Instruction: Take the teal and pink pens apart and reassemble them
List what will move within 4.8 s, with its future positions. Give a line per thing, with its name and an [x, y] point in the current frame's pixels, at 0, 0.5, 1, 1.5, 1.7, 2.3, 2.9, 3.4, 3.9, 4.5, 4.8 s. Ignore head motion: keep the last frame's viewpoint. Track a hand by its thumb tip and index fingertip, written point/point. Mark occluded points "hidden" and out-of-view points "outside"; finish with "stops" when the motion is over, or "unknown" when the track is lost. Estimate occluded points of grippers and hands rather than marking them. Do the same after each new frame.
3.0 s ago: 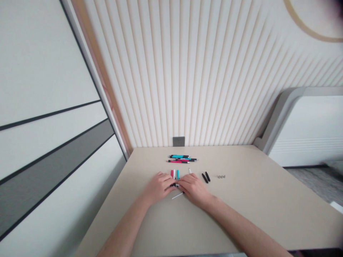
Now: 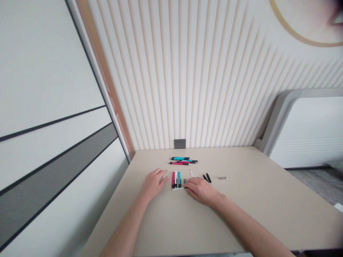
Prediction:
white ink refill: [178, 188] [181, 183] [176, 173] [188, 176] [190, 175] [193, 179] stops
black pen grip: [185, 188] [187, 186] [189, 185] [187, 193] [187, 193] [187, 192] [186, 188] [190, 178] [195, 173] stops
left hand: [168, 178]/[169, 173] [177, 184]/[178, 184] [169, 176]/[171, 177] [182, 183]/[184, 181] [187, 189]/[188, 182] [184, 194]/[183, 194] [182, 188]/[183, 189] [180, 184]/[182, 182] [182, 178]/[182, 180] [185, 178]/[183, 181] [186, 180]/[184, 181]
right hand: [188, 189]/[184, 189] [189, 185]/[183, 182] [189, 187]/[185, 187] [187, 179]/[184, 182] [191, 171]/[189, 178] [196, 175]/[200, 181] [194, 175]/[193, 177] [190, 179]/[188, 179] [194, 174]/[193, 175] stops

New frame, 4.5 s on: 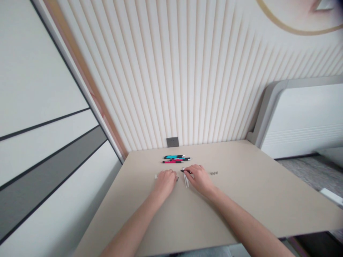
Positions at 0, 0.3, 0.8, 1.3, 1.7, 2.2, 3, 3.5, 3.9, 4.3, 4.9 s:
black pen grip: [186, 171] [187, 171] [181, 178] [176, 180] [190, 165] [202, 166] [202, 171] [202, 172] stops
left hand: [177, 177]/[175, 180] [178, 179]/[176, 179] [172, 183]/[174, 178] [169, 184]/[171, 184] [172, 186]/[174, 186] stops
right hand: [186, 172]/[185, 173] [186, 171]/[185, 173] [181, 179]/[179, 179] [179, 181]/[176, 179] [193, 163]/[190, 161] [205, 162]/[203, 162] [206, 175]/[202, 173] [206, 174]/[201, 173] [206, 176]/[202, 174] [204, 179]/[200, 173] [199, 182]/[196, 172]

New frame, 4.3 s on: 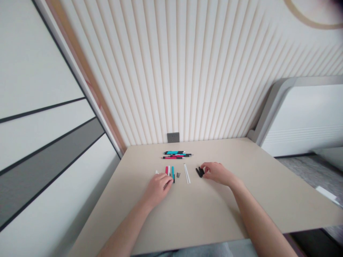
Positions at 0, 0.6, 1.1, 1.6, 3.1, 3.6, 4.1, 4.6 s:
pink pen barrel: [169, 158] [169, 158] [169, 158] [169, 158] [170, 159] [172, 162] [172, 172] [172, 171]
black pen grip: [178, 158] [178, 158] [178, 158] [178, 158] [179, 158] [184, 163] [182, 170] [182, 171]
left hand: [171, 181]/[173, 184] [172, 181]/[173, 184] [172, 182]/[173, 185] [172, 181]/[173, 185] [165, 160]/[168, 160] [166, 164]/[168, 163] [164, 172]/[166, 169] [165, 174]/[167, 171]
right hand: [206, 175]/[201, 169] [201, 178]/[197, 169] [201, 178]/[197, 166] [203, 177]/[199, 165] [201, 168]/[199, 164] [194, 165]/[190, 162] [188, 168]/[188, 177] [188, 168]/[190, 178]

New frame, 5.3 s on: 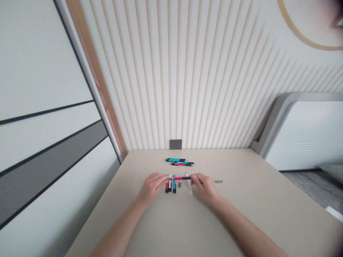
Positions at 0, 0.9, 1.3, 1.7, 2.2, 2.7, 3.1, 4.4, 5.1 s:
pink pen barrel: [176, 178] [174, 177] [175, 178] [174, 180] [172, 175] [167, 173] [165, 170] [172, 188] [170, 183]
black pen grip: [186, 178] [185, 177] [186, 178] [187, 180] [190, 175] [192, 176] [186, 189] [179, 198] [179, 198]
white ink refill: hidden hidden hidden hidden [182, 174] [180, 173] [174, 192] [167, 199] [167, 199]
left hand: [167, 182]/[171, 177] [165, 180]/[170, 177] [166, 181]/[170, 178] [166, 182]/[171, 179] [163, 178]/[167, 175] [159, 176]/[163, 174] [159, 174]/[162, 172] [166, 185]/[169, 182] [167, 182]/[168, 180]
right hand: [192, 177]/[188, 179] [192, 176]/[188, 176] [191, 178]/[187, 178] [189, 182]/[186, 180] [193, 177]/[190, 176] [193, 178]/[191, 177] [189, 190]/[185, 190] [182, 192]/[177, 190] [191, 187]/[186, 185]

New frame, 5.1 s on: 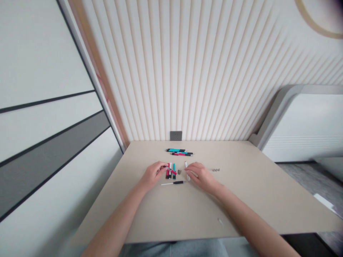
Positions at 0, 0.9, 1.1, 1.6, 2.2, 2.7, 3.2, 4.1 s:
pink pen barrel: [170, 170] [156, 158] [153, 156] [154, 156] [155, 156] [162, 166] [165, 167] [165, 169]
small white plastic pen part: [220, 221] [227, 213] [228, 211] [180, 178] [159, 170] hidden hidden hidden
left hand: [167, 169]/[168, 167] [152, 158]/[152, 156] [149, 157]/[149, 156] [150, 159]/[150, 158] [154, 161]/[153, 162] [162, 168]/[162, 169] [168, 174]/[165, 174] [167, 180]/[166, 175]
right hand: [189, 173]/[184, 172] [225, 215]/[224, 215] [228, 213]/[225, 209] [180, 181]/[179, 180] [161, 171]/[162, 172] [175, 169]/[172, 169] [172, 176]/[169, 174] [170, 179]/[168, 178]

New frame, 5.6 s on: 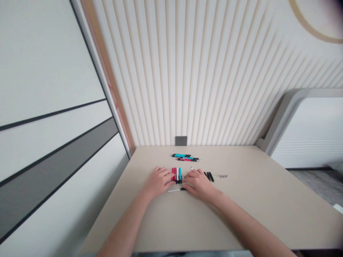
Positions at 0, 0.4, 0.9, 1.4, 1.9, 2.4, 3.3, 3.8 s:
black pen grip: [183, 189] [184, 188] [191, 173] [196, 171] [189, 176] [188, 176] [184, 173] [185, 171]
white ink refill: [174, 191] [179, 188] [183, 178] [184, 175] [185, 172] [190, 179] [185, 178] [191, 176]
left hand: [175, 183]/[175, 178] [179, 189]/[176, 189] [178, 181]/[177, 183] [177, 179]/[177, 182] [183, 175]/[183, 181] [187, 182]/[186, 187] [185, 178]/[184, 185] [185, 178]/[186, 181]
right hand: [184, 185]/[183, 185] [188, 188]/[186, 188] [193, 173]/[191, 173] [196, 170]/[194, 170] [191, 176]/[190, 175] [188, 178]/[187, 174] [189, 176]/[187, 177] [192, 172]/[192, 178]

